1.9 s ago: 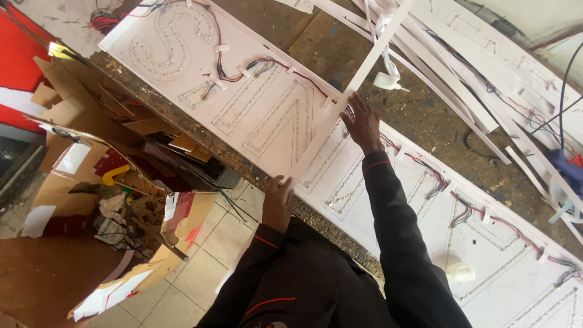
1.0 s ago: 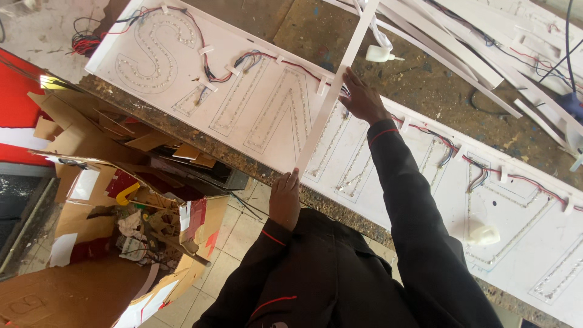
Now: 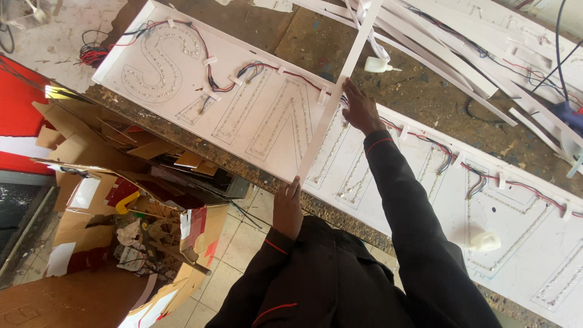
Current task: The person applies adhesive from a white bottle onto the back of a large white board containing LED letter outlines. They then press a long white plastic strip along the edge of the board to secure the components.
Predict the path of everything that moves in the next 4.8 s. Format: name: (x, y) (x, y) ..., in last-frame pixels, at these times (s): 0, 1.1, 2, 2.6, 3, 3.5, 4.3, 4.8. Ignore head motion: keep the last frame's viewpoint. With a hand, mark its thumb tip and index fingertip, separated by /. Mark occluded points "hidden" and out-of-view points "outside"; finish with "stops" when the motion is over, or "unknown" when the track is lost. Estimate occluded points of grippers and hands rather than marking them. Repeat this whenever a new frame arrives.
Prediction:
long white plastic strip: (344, 77) (365, 82) (361, 98) (360, 95) (360, 90) (358, 93) (381, 100) (410, 117)
left hand: (298, 199)/(298, 184) (285, 202)/(288, 183) (307, 77)/(306, 71) (324, 88)/(332, 87) (325, 85)/(334, 84) (325, 87)/(334, 83) (332, 85)/(335, 84) (342, 79)/(348, 81)
right hand: (344, 112)/(342, 84) (348, 102)/(346, 97) (382, 107)/(385, 108) (382, 103)/(382, 107) (378, 103)/(376, 99) (382, 107)/(377, 99) (391, 104)/(387, 102) (440, 140)/(441, 135)

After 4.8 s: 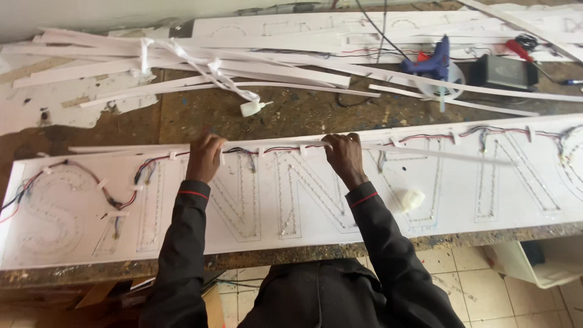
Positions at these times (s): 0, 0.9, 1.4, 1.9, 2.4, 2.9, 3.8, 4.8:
long white plastic strip: (291, 143) (430, 200) (446, 200) (446, 191) (484, 189) (551, 197) (578, 195) (562, 220)
left hand: (220, 144)/(226, 142) (384, 206)/(382, 205) (425, 205)/(419, 206) (415, 199)/(410, 200) (454, 194)/(448, 196) (493, 203)/(488, 204) (458, 205)/(463, 203) (475, 224)/(451, 231)
right hand: (325, 147)/(323, 143) (430, 200)/(425, 201) (441, 207)/(439, 208) (439, 199)/(435, 202) (467, 193)/(464, 197) (512, 201)/(507, 201) (495, 204)/(491, 202) (527, 232)/(513, 224)

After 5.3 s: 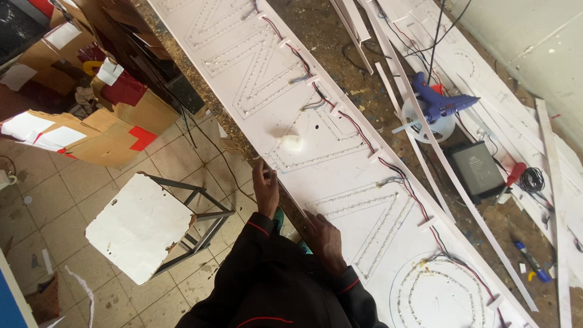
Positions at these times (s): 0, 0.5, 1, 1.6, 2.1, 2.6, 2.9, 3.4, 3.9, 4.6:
long white plastic strip: (314, 230) (308, 219) stops
right hand: (303, 227)/(302, 218) (299, 226)/(298, 210) (287, 206)/(286, 191) (272, 189)/(273, 185) (274, 188)/(272, 174) stops

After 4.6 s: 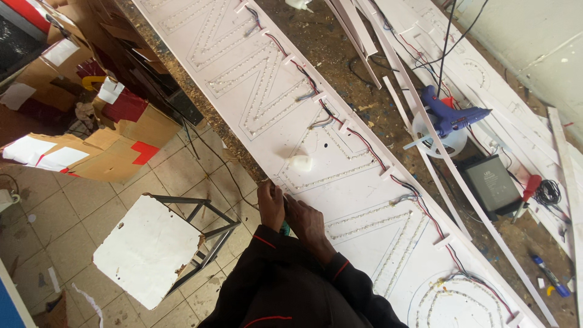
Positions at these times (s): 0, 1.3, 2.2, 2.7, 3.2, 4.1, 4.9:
long white plastic strip: (319, 239) (323, 251) stops
small white glue bottle: (301, 163) (296, 177) (291, 182) (291, 181) (289, 181) (292, 182) (313, 168)
left hand: (276, 186)/(274, 181) (277, 189)/(278, 193) (276, 190)/(275, 200) stops
right hand: (285, 209)/(284, 195) (292, 174)/(292, 170) (284, 176)/(288, 174) (285, 178)/(287, 175) (281, 178)/(285, 174) (286, 178)/(288, 175) (300, 170)/(315, 164)

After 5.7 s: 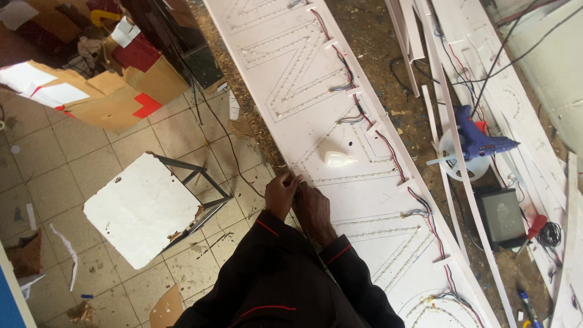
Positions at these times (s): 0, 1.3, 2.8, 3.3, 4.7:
long white plastic strip: (323, 241) (318, 242) (323, 241) (321, 244) (314, 229)
left hand: (302, 175)/(297, 183) (296, 173)/(296, 181) (281, 149)/(275, 146) (282, 147)/(274, 143) (292, 173)/(286, 171)
right hand: (295, 196)/(300, 194) (295, 193)/(297, 191) (292, 181)/(296, 182) (290, 185)/(293, 179) (290, 185)/(294, 186)

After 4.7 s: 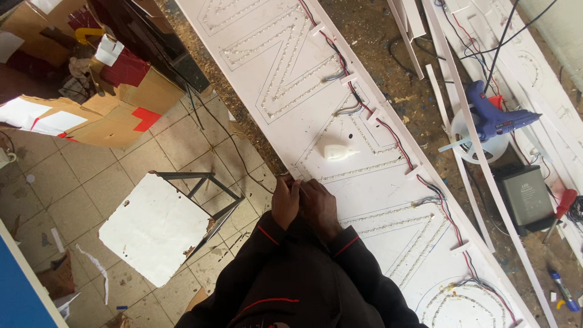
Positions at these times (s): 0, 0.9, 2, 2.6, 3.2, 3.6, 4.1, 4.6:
long white plastic strip: (326, 235) (330, 231) (345, 247) (352, 262) (357, 276) (353, 268) (350, 264) (349, 259)
small white glue bottle: (337, 152) (319, 168) (330, 189) (333, 197) (361, 213) (354, 203) stops
left hand: (296, 179)/(290, 177) (294, 179)/(287, 179) (318, 199)/(308, 200) (320, 209)/(311, 209) (319, 212)/(312, 211) (318, 209)/(311, 208) (303, 194)/(298, 193) (306, 192)/(299, 189)
right hand: (296, 194)/(300, 194) (314, 163)/(319, 165) (324, 187)/(331, 188) (325, 197)/(331, 193) (354, 209)/(353, 211) (334, 235)/(351, 230) (330, 240)/(339, 244) (330, 240)/(338, 245)

